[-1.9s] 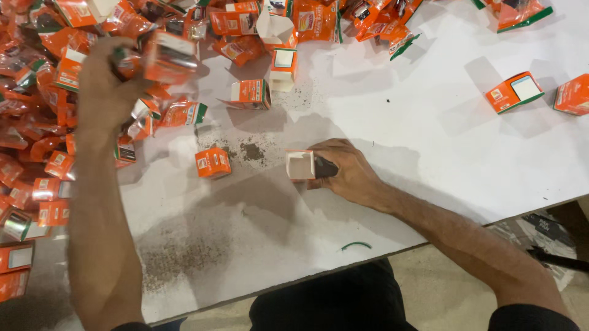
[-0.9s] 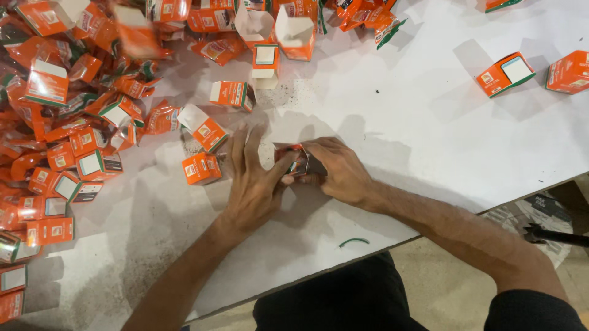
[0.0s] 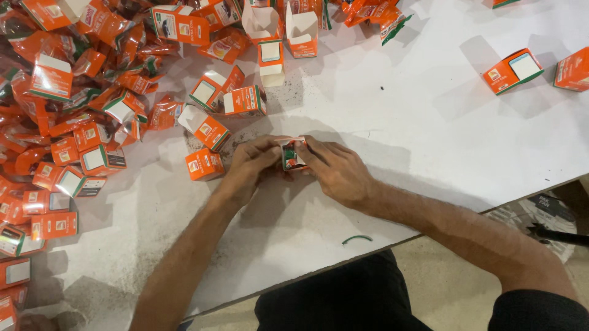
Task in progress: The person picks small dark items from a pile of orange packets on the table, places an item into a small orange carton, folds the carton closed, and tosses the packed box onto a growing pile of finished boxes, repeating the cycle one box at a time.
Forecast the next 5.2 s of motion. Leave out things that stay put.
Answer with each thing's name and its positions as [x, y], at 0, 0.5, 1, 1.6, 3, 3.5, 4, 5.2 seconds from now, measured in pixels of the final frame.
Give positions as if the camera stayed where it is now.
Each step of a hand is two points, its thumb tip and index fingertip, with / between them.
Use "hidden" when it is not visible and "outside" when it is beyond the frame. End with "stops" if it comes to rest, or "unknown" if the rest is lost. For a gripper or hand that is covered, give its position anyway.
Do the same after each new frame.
small orange carton: [294, 155] [301, 161] [302, 157] [254, 169] [129, 194] stops
small orange carton: [208, 130] [208, 130] [208, 130] [208, 130] [304, 169] [297, 163] stops
orange packet with dark item: [164, 113] [164, 113] [164, 113] [164, 113] [288, 193] [289, 164] [289, 164] hidden
left hand: [275, 153]/[291, 144] [307, 183]/[302, 156] [298, 174]/[298, 165] [269, 187]/[265, 165] [292, 190]/[287, 188] [295, 184]/[287, 180] [294, 171]/[282, 155] [287, 152]/[285, 139]
right hand: [307, 174]/[298, 144] [317, 175]/[315, 152] [308, 172]/[317, 148] [306, 201]/[298, 154] [311, 186]/[301, 155] [306, 187]/[302, 151] [306, 183]/[301, 151] [305, 175]/[301, 154]

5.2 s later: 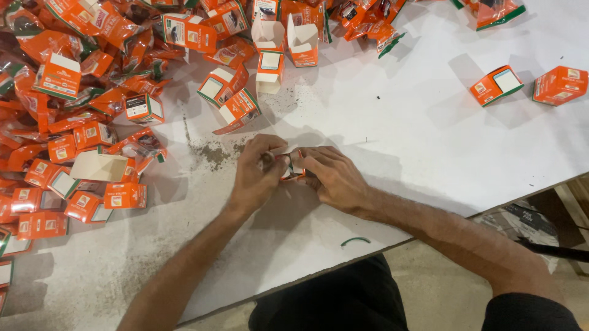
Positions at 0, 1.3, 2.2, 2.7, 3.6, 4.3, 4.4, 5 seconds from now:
small orange carton: [292, 167] [165, 177] stops
small orange carton: [237, 110] [279, 128] [302, 158] [298, 148] [298, 149] [299, 154] [300, 154] [240, 142]
orange packet with dark item: hidden hidden [276, 143] [293, 156] [295, 153] hidden hidden hidden
left hand: [284, 159]/[282, 146] [268, 136]/[280, 113] [273, 165]/[261, 166] [299, 172]/[302, 159] [283, 145]/[289, 149] [298, 165]/[296, 153] [298, 164]/[296, 156] [242, 136]/[229, 123]
right hand: [302, 182]/[298, 161] [331, 135]/[312, 115] [303, 184]/[302, 151] [301, 179]/[302, 145] [306, 173]/[300, 147] [303, 167]/[315, 141] [303, 168]/[315, 144] [296, 167]/[311, 116]

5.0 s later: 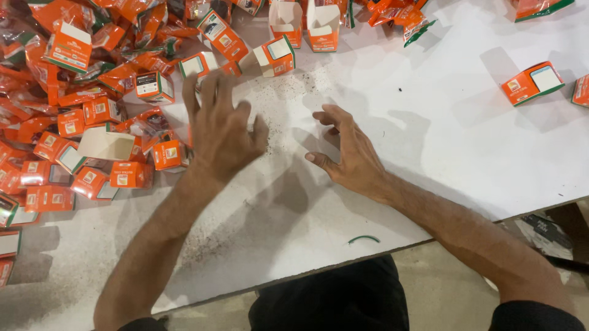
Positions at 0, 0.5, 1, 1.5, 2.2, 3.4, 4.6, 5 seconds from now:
small orange carton: [245, 116] [181, 90] stops
small orange carton: [275, 57] [326, 127] [309, 147] [322, 153] [308, 142] [312, 147] [169, 132] [166, 137]
small orange carton: [323, 28] [323, 28] [323, 28] [323, 28] [323, 28] [323, 28] [323, 28] [373, 78]
orange packet with dark item: [145, 124] [145, 124] [225, 138] [312, 154] [308, 145] hidden hidden hidden
left hand: [254, 122]/[242, 107] [281, 137]/[298, 102] [168, 122]/[165, 98] [307, 159]/[310, 155] [307, 144]/[293, 121] [308, 161]/[306, 148] [237, 136]/[240, 115] [323, 31]/outside
right hand: [307, 157]/[327, 105] [322, 145]/[329, 107] [310, 167]/[314, 132] [312, 165]/[308, 137] [312, 169]/[318, 119] [311, 166]/[326, 140] [311, 73]/[361, 7] [355, 91]/[384, 63]

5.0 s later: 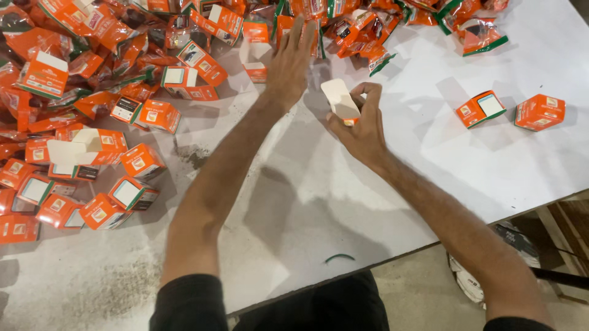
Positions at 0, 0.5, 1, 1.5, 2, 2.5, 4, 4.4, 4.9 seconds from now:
small orange carton: [343, 104] [308, 155] [303, 163] [289, 164] [289, 164] [292, 168] [109, 192] stops
small orange carton: [189, 83] [189, 83] [189, 83] [189, 83] [189, 83] [189, 83] [277, 150] [301, 160] [295, 168]
orange packet with dark item: [308, 32] [267, 114] [298, 171] [288, 163] [287, 165] hidden hidden hidden hidden
orange packet with dark item: [377, 58] [377, 58] [377, 58] [377, 58] [377, 58] [377, 58] [377, 58] [378, 60] [259, 141]
left hand: [297, 61]/[311, 16] [271, 120]/[264, 96] [298, 192]/[298, 169] [292, 169]/[270, 137] [273, 154]/[283, 161] [292, 194]/[292, 166] [250, 141]/[257, 138] [360, 71]/[389, 48] [262, 158]/[254, 138]
right hand: [328, 116]/[354, 91] [302, 174]/[312, 144] [299, 190]/[315, 160] [296, 189]/[302, 153] [298, 185]/[292, 157] [298, 183]/[309, 159] [289, 179]/[304, 123] [293, 182]/[295, 142] [295, 192]/[295, 158]

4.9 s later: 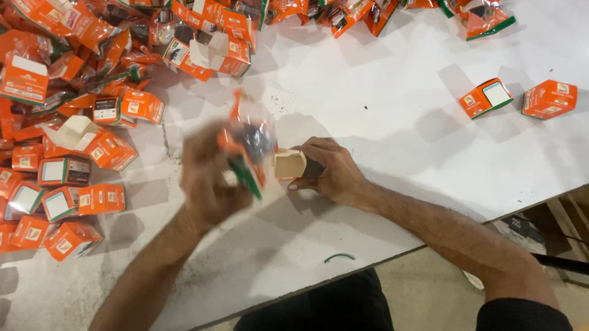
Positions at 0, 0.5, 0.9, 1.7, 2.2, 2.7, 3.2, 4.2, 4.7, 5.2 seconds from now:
small orange carton: [291, 166] [288, 163] [291, 162] [282, 162] [288, 166] [291, 162] [168, 143] stops
small orange carton: [225, 53] [225, 53] [225, 53] [225, 53] [225, 53] [225, 53] [229, 46] [295, 147] [301, 155] [289, 148]
orange packet with dark item: [248, 143] [289, 162] [295, 159] [282, 160] hidden hidden hidden hidden hidden hidden
orange packet with dark item: hidden hidden hidden hidden hidden hidden hidden [257, 97] [293, 160] [290, 147]
left hand: [256, 158]/[245, 138] [294, 175]/[287, 155] [287, 158]/[283, 155] [268, 158]/[278, 158] [290, 176]/[291, 154] [280, 178]/[289, 169] [246, 52]/[228, 28] [256, 107]/[250, 87] [288, 170]/[293, 153] [288, 149]/[268, 122]
right hand: [293, 189]/[292, 154] [292, 185]/[295, 152] [294, 185]/[297, 146] [308, 175]/[289, 146] [302, 173]/[306, 153] [295, 174]/[300, 149] [290, 169]/[300, 121] [294, 167]/[296, 135] [296, 174]/[294, 142] [294, 174]/[298, 133]

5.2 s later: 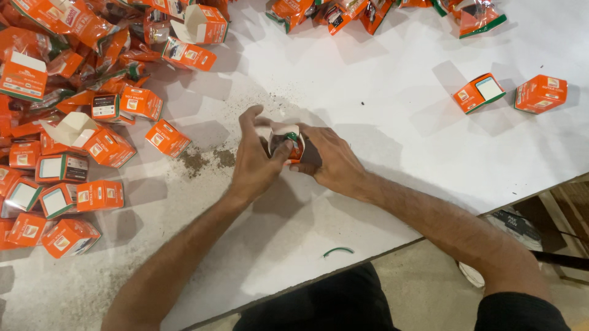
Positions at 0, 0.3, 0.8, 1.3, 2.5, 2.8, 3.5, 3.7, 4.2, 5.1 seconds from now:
small orange carton: [287, 144] [286, 145] [287, 147] [291, 146] [187, 114] stops
small orange carton: [190, 55] [190, 55] [190, 55] [190, 55] [300, 109] [305, 112] [298, 147] [294, 146] [282, 147] [280, 151]
orange packet with dark item: [289, 11] [289, 11] [289, 11] [289, 11] [289, 11] outside [284, 154] [289, 146] [280, 145] hidden
left hand: [286, 146]/[266, 120] [284, 140]/[283, 138] [279, 144]/[281, 128] [285, 157]/[285, 149] [281, 91]/[289, 89] [303, 13]/outside [289, 160]/[275, 153] [289, 160]/[288, 137] [278, 144]/[260, 122] [279, 144]/[283, 133]
right hand: [292, 171]/[296, 131] [295, 168]/[294, 133] [294, 165]/[295, 142] [292, 163]/[307, 141] [298, 137]/[316, 90] [295, 139]/[307, 104] [289, 169]/[288, 138] [291, 168]/[290, 136] [287, 174]/[292, 129] [285, 172]/[294, 153]

